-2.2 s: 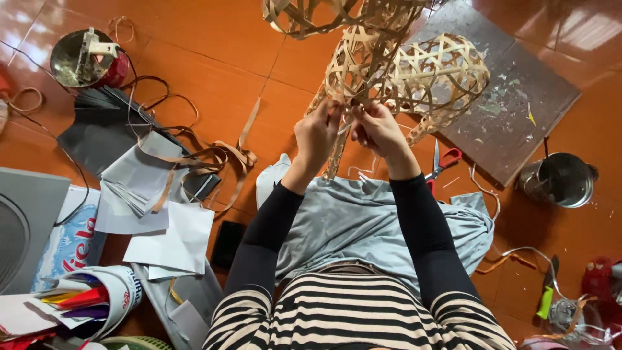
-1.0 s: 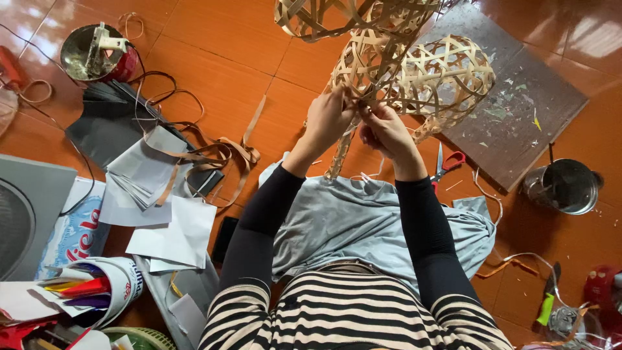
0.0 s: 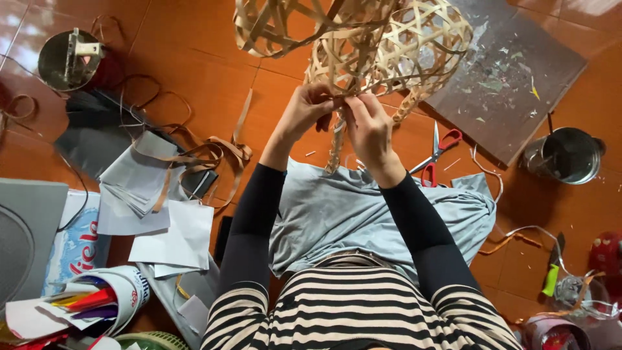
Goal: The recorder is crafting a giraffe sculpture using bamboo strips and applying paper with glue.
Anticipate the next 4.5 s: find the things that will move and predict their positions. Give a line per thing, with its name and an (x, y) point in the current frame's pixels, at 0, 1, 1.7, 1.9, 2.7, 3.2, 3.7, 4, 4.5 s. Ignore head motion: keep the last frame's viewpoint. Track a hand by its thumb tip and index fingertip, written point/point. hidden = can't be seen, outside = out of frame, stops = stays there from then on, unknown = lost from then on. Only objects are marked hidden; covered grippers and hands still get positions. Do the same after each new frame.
woven bamboo giraffe frame: (374, 47) (380, 37) (370, 36) (364, 51) (342, 34) (334, 33) (333, 29) (333, 27) (334, 36)
thin white tying strip: hidden hidden hidden hidden hidden (322, 119) (327, 143) (326, 130) (337, 128)
left hand: (337, 100)/(338, 101) (340, 108)/(346, 99) (322, 108)/(320, 105) (320, 112)/(318, 108) (330, 111)/(330, 102) (324, 110)/(322, 103) (325, 114)/(324, 111) (327, 110)/(325, 107) (327, 116)/(329, 109)
right hand: (346, 106)/(348, 98) (346, 111)/(351, 104) (344, 113)/(348, 111) (340, 107)/(346, 112) (335, 116)/(332, 116) (329, 115)/(328, 111) (331, 112)/(331, 109) (332, 112)/(337, 108) (332, 109)/(327, 99)

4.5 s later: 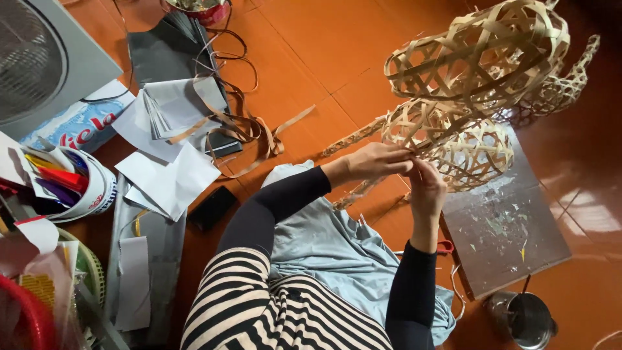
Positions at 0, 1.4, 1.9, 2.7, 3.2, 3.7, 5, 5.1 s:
woven bamboo giraffe frame: (452, 119) (460, 136) (468, 139) (469, 137) (465, 141) (460, 141) (428, 150) (427, 147)
thin white tying strip: (403, 183) (396, 184) (415, 184) (419, 160) (415, 161) (409, 157) hidden hidden
left hand: (401, 169)/(408, 165) (399, 168)/(406, 158) (411, 170)/(420, 161) (411, 163)/(422, 146) (409, 163)/(415, 149) (407, 159)/(411, 144) (402, 155)/(400, 152) (401, 152)/(401, 149)
right hand: (410, 167)/(411, 158) (412, 167)/(413, 159) (407, 175)/(411, 175) (420, 166)/(427, 158) (420, 161)/(419, 159) (412, 164)/(414, 160) (388, 227)/(389, 220) (421, 244)/(422, 244)

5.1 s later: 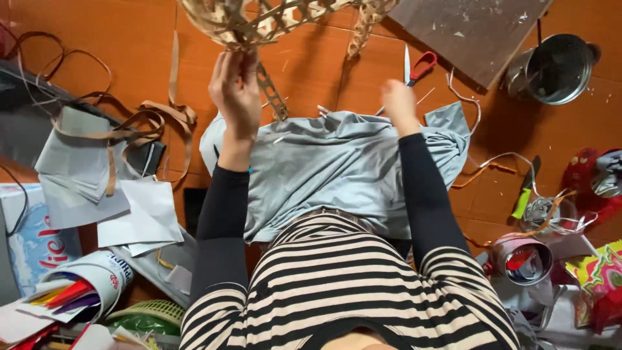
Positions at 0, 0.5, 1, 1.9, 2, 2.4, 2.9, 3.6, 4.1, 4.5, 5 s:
woven bamboo giraffe frame: (272, 15) outside outside outside outside outside outside outside outside outside outside
red-handled scissors: (412, 78) (409, 79) (385, 91) (310, 127) (303, 118) (320, 109) (289, 89) (271, 83) (279, 86) (344, 115) (354, 74)
left hand: (252, 52)/(248, 48) (238, 52)/(236, 55) (235, 59)/(232, 59) (240, 65)/(250, 67) (241, 68)/(251, 70) (242, 70)/(255, 78) (250, 66)/(258, 73) (250, 65)/(257, 63) (262, 75)/(265, 73) (280, 60)/(293, 44) (281, 60)/(296, 69)
right hand: (382, 92)/(383, 90) (397, 106)/(404, 56) (390, 102)/(395, 75) (333, 136)/(329, 122) (328, 129)/(326, 113) (341, 126)/(329, 98) (292, 108)/(296, 82) (277, 106)/(291, 77) (285, 107)/(293, 82) (355, 135)/(355, 111) (365, 91)/(379, 75)

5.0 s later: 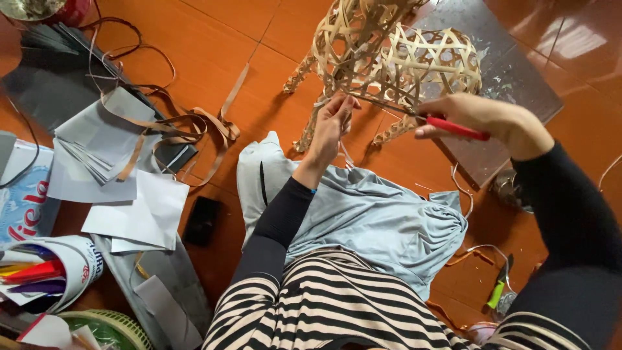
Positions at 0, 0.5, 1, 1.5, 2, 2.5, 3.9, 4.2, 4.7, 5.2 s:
woven bamboo giraffe frame: (387, 56) (376, 57) (377, 56) (384, 58) (385, 102) (385, 102) (384, 94) (360, 92) (344, 95) (341, 102)
red-handled scissors: (418, 117) (397, 91) (384, 89) (386, 98) (517, 227) (484, 251) stops
thin white tying strip: (345, 153) (349, 152) (347, 156) (339, 150) (193, 144) (228, 186) hidden hidden (246, 197) (246, 197)
left hand: (349, 99)/(357, 109) (348, 101)/(354, 112) (345, 103)/(353, 114) (338, 99)/(347, 110) (201, 148)/(196, 151) (237, 191)/(226, 175) (358, 71)/(366, 76) (361, 75)/(366, 79) (348, 123)/(345, 106) (345, 122)/(345, 112)
right hand: (416, 136)/(423, 131) (395, 99)/(410, 106) (383, 100)/(412, 114) (382, 120)/(396, 108) (504, 229)/(500, 235) (484, 253)/(489, 250) unknown

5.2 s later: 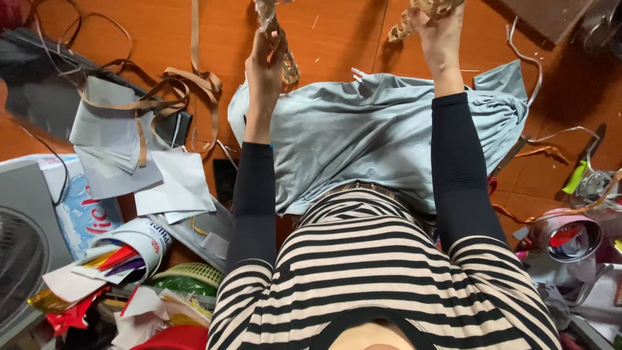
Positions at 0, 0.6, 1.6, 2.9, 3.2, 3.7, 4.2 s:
woven bamboo giraffe frame: (272, 15) (273, 13) outside outside outside outside outside
left hand: (283, 44)/(276, 31) (276, 43)/(267, 20) (281, 72)/(261, 40) (280, 49)/(272, 39) (305, 49)/(293, 35) (280, 26)/(277, 10) (270, 3)/outside
right hand: (414, 10)/outside (434, 1)/outside (413, 38)/(435, 7) (364, 8)/outside (336, 13)/outside (352, 7)/outside (351, 6)/outside

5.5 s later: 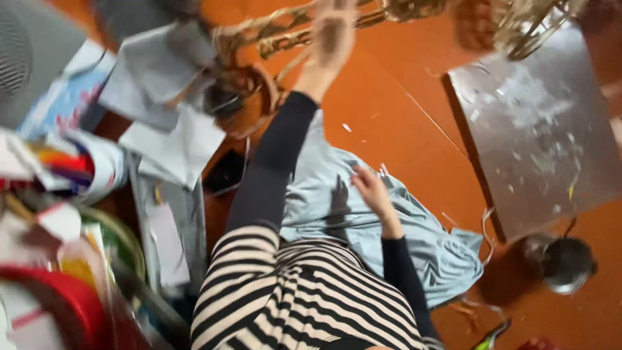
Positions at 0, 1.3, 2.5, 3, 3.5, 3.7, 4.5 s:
woven bamboo giraffe frame: (389, 12) outside outside outside outside outside hidden
large grey-white paper sheet: (165, 60) (165, 60) (166, 81) (186, 96) (212, 115) (218, 116) (204, 100)
left hand: (346, 19)/outside (168, 66)/(142, 76) (127, 90)/(118, 89) unknown
right hand: (353, 179)/(352, 173) (272, 179)/(269, 174) (269, 173)/(265, 167) (277, 172)/(274, 167) (285, 174)/(281, 170) (284, 171)/(280, 166) (279, 182)/(275, 173)

